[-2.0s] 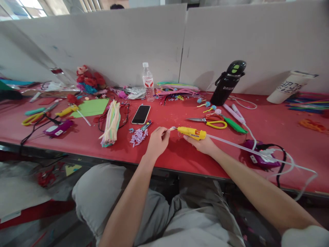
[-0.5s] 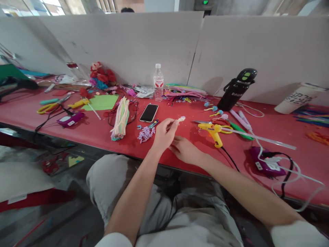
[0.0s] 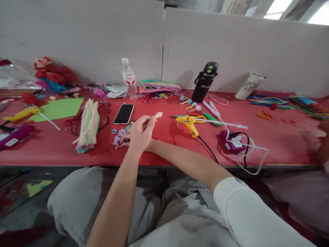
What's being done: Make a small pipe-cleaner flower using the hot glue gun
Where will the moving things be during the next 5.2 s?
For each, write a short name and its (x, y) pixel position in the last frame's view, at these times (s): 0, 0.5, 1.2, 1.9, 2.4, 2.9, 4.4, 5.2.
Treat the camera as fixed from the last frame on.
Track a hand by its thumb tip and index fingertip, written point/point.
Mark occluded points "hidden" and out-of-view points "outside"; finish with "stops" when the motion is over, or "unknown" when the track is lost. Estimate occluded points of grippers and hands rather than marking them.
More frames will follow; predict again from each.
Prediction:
small pink pipe-cleaner flower: (158, 116) (162, 117) (188, 130) (185, 131) (183, 131) (181, 132) (185, 135) (181, 133)
left hand: (154, 118)/(156, 122) (159, 121)/(160, 124) (187, 135)/(186, 136) (183, 135)/(182, 140) (182, 135)/(181, 140) (179, 136)/(180, 138) (182, 139)/(183, 139) (178, 137)/(179, 141)

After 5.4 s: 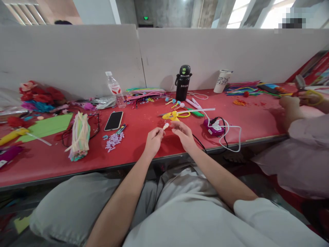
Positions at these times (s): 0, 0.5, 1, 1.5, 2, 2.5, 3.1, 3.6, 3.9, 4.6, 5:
right hand: (173, 130)/(171, 123) (173, 128)/(170, 125) (177, 125)/(176, 126) (174, 127)/(173, 129) (174, 126)/(173, 128) (176, 127)/(175, 129) (173, 128)/(172, 128) (174, 128)/(172, 129) stops

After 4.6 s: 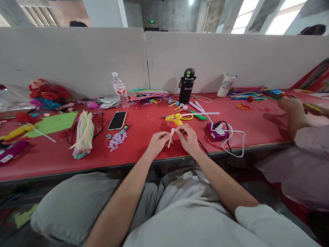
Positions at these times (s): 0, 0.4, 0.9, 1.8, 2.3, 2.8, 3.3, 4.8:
yellow hot glue gun: (175, 119) (175, 119) (175, 119) (175, 119) (175, 119) (175, 119) (175, 119) (172, 125)
small pink pipe-cleaner flower: (172, 132) (172, 131) (170, 130) (169, 129) (171, 129) (171, 130) (169, 129) (154, 127)
left hand: (172, 134)/(173, 140) (172, 133)/(172, 138) (171, 132)/(171, 136) (170, 132)/(171, 135) (171, 132)/(172, 137) (172, 133)/(172, 139) (169, 132)/(170, 136) (151, 128)/(152, 135)

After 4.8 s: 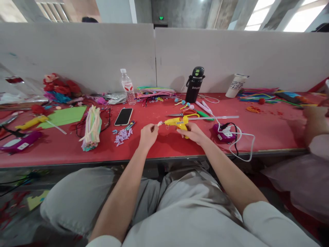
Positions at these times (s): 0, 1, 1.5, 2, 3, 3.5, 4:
yellow hot glue gun: (178, 123) (176, 124) (176, 124) (177, 124) (187, 119) stops
small pink pipe-cleaner flower: (159, 124) (160, 125) (159, 125) (159, 125) (155, 117) (159, 112) (165, 111)
left hand: (156, 125)/(157, 133) (157, 126)/(157, 132) (157, 126)/(157, 133) (157, 125)/(157, 133) (152, 119)/(155, 125) (157, 115)/(160, 122) (163, 114)/(164, 121)
right hand: (177, 130)/(178, 129) (175, 131)/(176, 131) (175, 131)/(176, 132) (175, 131)/(177, 132) (184, 126)/(189, 126) (166, 138)/(165, 138) unknown

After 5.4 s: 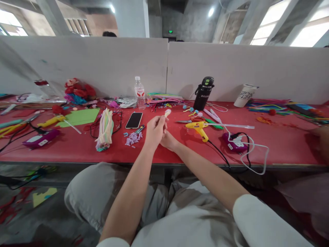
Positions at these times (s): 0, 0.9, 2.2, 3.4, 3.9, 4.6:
small pink pipe-cleaner flower: (167, 113) (177, 130) (179, 130) stops
left hand: (166, 117)/(167, 121) (177, 132)/(175, 137) (178, 132)/(177, 137) (180, 133)/(178, 138) stops
right hand: (149, 136)/(151, 138) (178, 137)/(178, 139) (186, 130)/(184, 132) (184, 132)/(186, 135) stops

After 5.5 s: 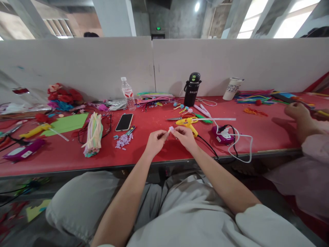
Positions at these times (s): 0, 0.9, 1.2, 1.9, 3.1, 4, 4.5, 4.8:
small pink pipe-cleaner flower: (171, 130) (164, 126) (167, 127) (169, 129) (169, 129) (165, 129) stops
right hand: (172, 130)/(173, 135) (173, 130)/(171, 131) (173, 130)/(170, 125) (172, 132)/(170, 127) (174, 129)/(173, 129) (174, 128)/(173, 131) (170, 133)/(169, 132) (175, 128)/(173, 125)

